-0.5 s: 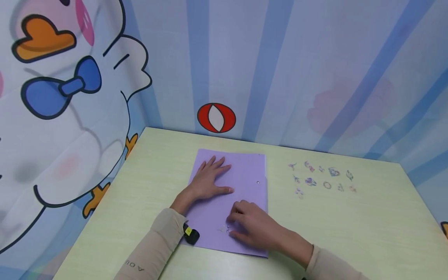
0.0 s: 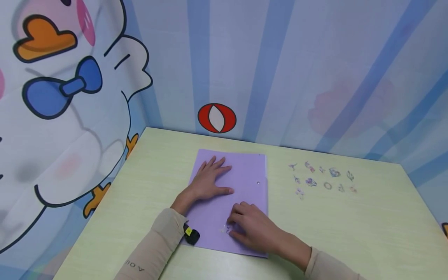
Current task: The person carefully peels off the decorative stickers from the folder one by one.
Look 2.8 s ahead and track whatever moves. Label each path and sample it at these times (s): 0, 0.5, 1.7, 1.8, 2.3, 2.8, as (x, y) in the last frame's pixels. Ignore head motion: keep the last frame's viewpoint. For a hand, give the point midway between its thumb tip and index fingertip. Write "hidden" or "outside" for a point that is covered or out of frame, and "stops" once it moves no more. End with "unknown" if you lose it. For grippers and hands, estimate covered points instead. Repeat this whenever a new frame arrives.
purple and green floral sprig sticker: (226, 229) (225, 230) (264, 198) (273, 193) (304, 186) (314, 195)
right hand: (228, 223) (228, 223) (262, 194) (271, 189) (299, 183) (310, 191)

